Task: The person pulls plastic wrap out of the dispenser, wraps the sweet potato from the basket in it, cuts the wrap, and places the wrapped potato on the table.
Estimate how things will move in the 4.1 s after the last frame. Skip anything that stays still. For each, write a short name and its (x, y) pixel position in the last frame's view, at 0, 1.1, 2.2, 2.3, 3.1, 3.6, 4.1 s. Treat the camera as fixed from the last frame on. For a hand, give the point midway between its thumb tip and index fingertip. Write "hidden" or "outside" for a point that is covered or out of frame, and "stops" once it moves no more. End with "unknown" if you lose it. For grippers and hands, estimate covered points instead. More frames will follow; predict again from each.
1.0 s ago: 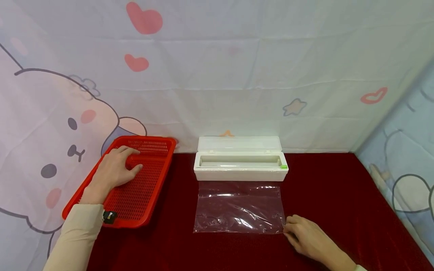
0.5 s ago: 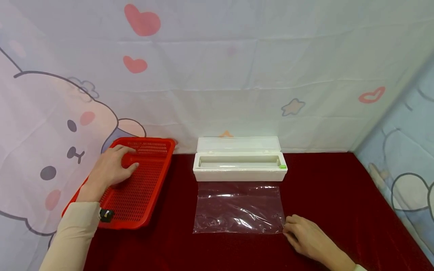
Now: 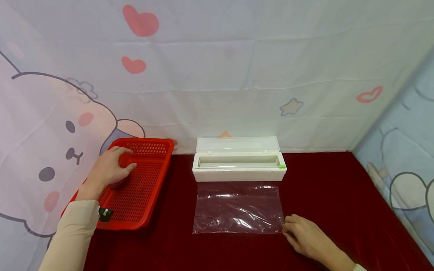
left hand: (137, 157) (134, 159) (133, 164) (132, 164) (130, 166) (130, 168) (132, 170)

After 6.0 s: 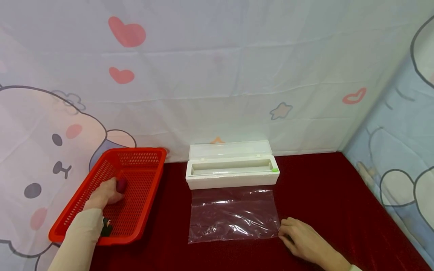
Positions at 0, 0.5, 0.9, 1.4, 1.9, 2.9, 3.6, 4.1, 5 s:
purple sweet potato: (120, 185) (122, 185) (121, 185) (118, 182) (117, 179) (115, 176) (119, 173) (122, 173) (130, 170)
left hand: (125, 187) (127, 186) (126, 187) (124, 183) (122, 183) (120, 177) (124, 174) (128, 172) (136, 170)

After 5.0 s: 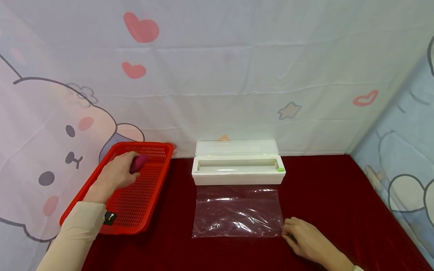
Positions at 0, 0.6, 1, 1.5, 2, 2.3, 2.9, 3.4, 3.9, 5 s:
purple sweet potato: (138, 164) (145, 163) (150, 165) (161, 167) (168, 169) (171, 169) (178, 170) (184, 171) (193, 173) (205, 174)
left hand: (144, 164) (149, 163) (154, 164) (164, 165) (169, 167) (173, 168) (179, 168) (185, 169) (192, 171) (204, 172)

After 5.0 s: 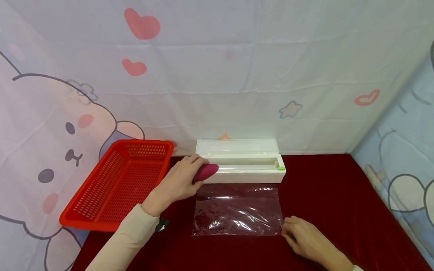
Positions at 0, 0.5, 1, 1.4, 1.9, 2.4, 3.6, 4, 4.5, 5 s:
purple sweet potato: (205, 172) (213, 173) (221, 174) (226, 176) (230, 180) (234, 186) (238, 192) (239, 193) stops
left hand: (204, 170) (211, 171) (219, 172) (223, 175) (228, 178) (232, 183) (236, 189) (236, 189) (237, 190) (238, 193)

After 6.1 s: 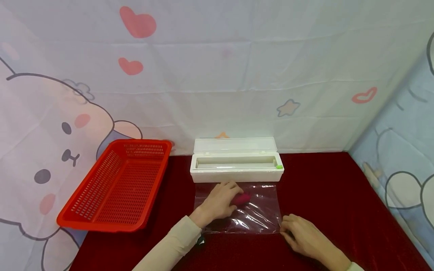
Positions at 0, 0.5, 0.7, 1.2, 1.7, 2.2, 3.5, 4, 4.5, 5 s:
left hand: (236, 195) (237, 196) (237, 195) (238, 196) (241, 196) (238, 199) (221, 214) (212, 219) (202, 225) (195, 230)

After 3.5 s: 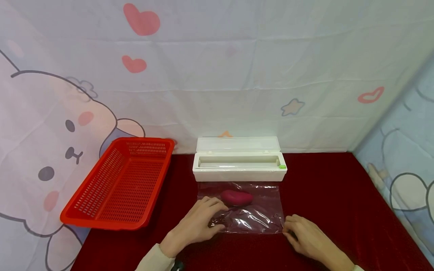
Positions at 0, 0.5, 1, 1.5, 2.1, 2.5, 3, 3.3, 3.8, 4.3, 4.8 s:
left hand: (223, 213) (214, 219) (204, 224) (197, 228) (196, 228) (195, 226) (196, 227) (196, 225) (195, 222) stops
right hand: (278, 230) (278, 229) (278, 229) (277, 229) (278, 229) (278, 229) (278, 229) (278, 229) (279, 226) (279, 220) (280, 219)

